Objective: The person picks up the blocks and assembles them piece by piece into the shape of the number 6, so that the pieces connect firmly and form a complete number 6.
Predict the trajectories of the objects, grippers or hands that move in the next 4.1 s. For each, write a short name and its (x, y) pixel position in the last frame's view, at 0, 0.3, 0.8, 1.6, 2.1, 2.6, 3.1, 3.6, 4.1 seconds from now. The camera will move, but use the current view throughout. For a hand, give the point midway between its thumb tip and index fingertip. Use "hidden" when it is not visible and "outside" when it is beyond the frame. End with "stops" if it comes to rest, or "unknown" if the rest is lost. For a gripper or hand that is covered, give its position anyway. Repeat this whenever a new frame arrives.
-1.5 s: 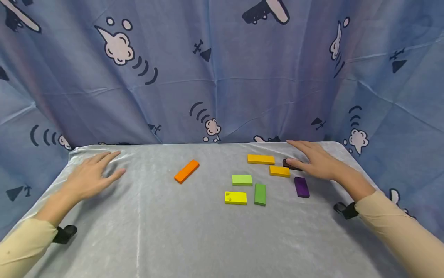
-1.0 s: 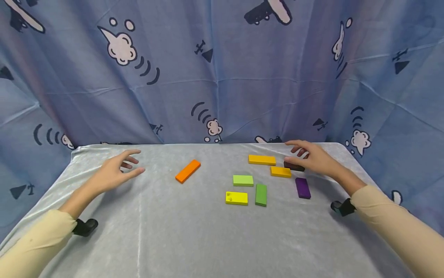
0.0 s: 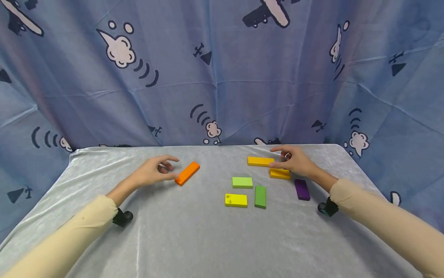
long golden-yellow block: (261, 161) (261, 161) (261, 161) (259, 160) (254, 155) (242, 155) (232, 154) (223, 154) (215, 155)
left hand: (186, 168) (191, 170) stops
right hand: (277, 158) (272, 159) (266, 160) (263, 161) (259, 156) (247, 156) (237, 155) (229, 155) (221, 156)

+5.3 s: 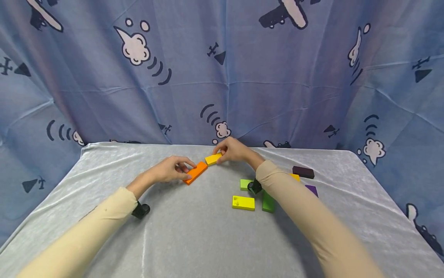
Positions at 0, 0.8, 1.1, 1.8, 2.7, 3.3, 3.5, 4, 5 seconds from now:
right hand: (222, 159) (222, 160) (222, 160) (226, 155) (253, 152) (281, 161) (293, 165) (312, 170) (304, 180)

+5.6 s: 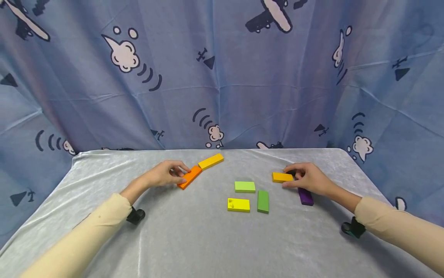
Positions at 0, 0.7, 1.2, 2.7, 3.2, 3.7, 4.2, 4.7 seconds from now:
short golden-yellow block: (282, 178) (282, 177) (283, 168) (247, 183) (234, 186) (224, 190) (211, 191) (203, 191)
right hand: (290, 179) (288, 178) (290, 169) (254, 184) (242, 188) (230, 191) (218, 192) (210, 191)

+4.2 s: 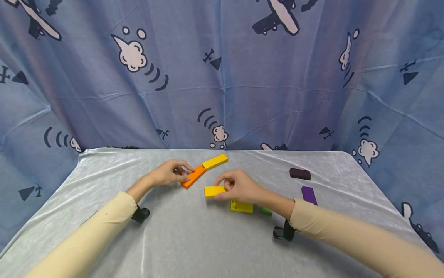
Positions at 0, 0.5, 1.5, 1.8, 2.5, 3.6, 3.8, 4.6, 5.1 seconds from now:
short golden-yellow block: (215, 192) (207, 191) (196, 191) stops
right hand: (222, 192) (214, 191) (203, 191) (202, 192) (203, 192) (201, 191) (201, 191) (212, 183) (248, 179)

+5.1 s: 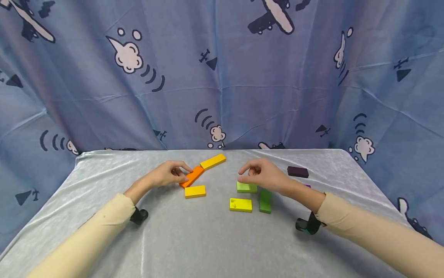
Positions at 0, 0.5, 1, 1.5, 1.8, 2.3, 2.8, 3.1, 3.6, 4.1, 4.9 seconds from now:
light green block: (247, 187) (247, 187) (247, 187) (247, 187) (247, 187) (247, 187) (247, 187) (247, 186) (247, 187) (246, 183) (232, 188)
right hand: (246, 178) (262, 184) (265, 190) (267, 186) (265, 185) (259, 186) (257, 185) (257, 188) (256, 188) (256, 184) (242, 188)

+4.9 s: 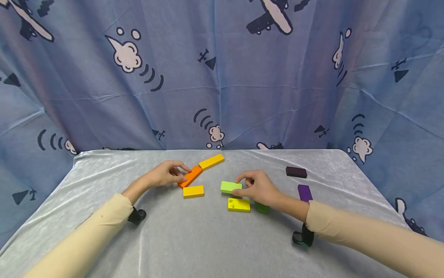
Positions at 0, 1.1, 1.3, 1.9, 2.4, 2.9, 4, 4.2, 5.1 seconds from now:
light green block: (231, 188) (218, 191) (217, 191) stops
right hand: (241, 188) (228, 191) (226, 191) (225, 192) (224, 192) (224, 192) (234, 185) (238, 184) (262, 184)

